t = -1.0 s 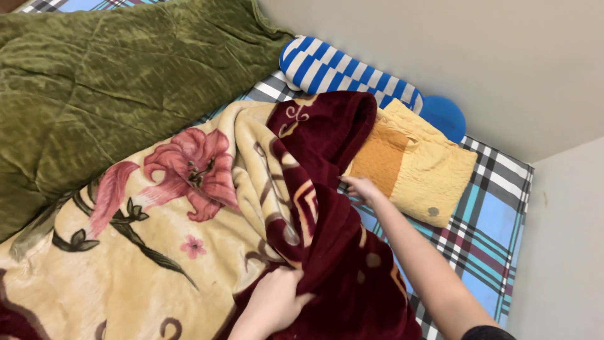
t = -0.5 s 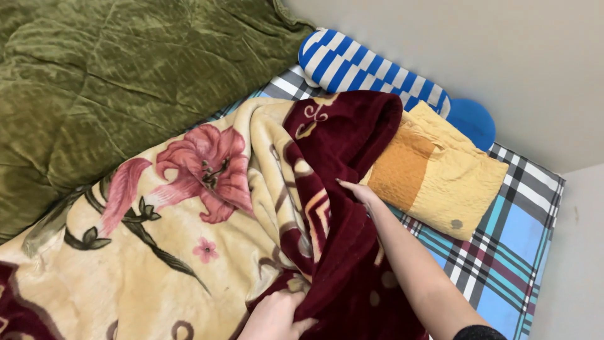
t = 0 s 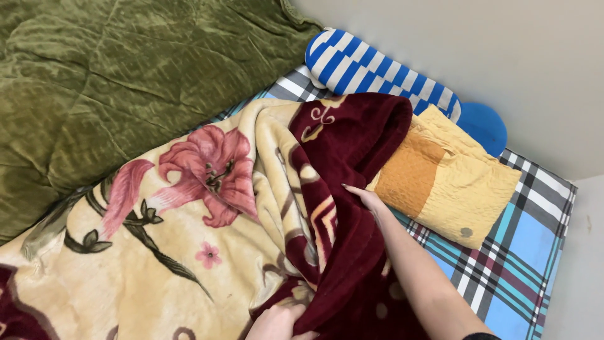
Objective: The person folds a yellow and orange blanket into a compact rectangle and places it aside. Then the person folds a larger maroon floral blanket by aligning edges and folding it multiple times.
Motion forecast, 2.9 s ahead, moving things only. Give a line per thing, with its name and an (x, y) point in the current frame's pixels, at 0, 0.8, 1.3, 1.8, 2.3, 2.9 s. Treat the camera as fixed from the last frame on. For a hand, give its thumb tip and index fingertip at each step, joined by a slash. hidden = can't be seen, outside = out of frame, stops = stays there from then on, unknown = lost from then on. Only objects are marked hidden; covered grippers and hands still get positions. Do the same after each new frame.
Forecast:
maroon floral blanket: (250, 231) (250, 225) (248, 219) (246, 218) (247, 213) (249, 197)
left hand: (318, 337)/(314, 310) (317, 327)/(309, 305) (311, 310)/(307, 296) (301, 286)/(308, 271) (301, 271)/(306, 261) (331, 263)/(320, 260)
right hand: (344, 186)/(344, 185) (347, 172)/(349, 172) (371, 120)/(382, 123) (370, 118)/(377, 124) (383, 96)/(383, 96) (374, 24)/outside

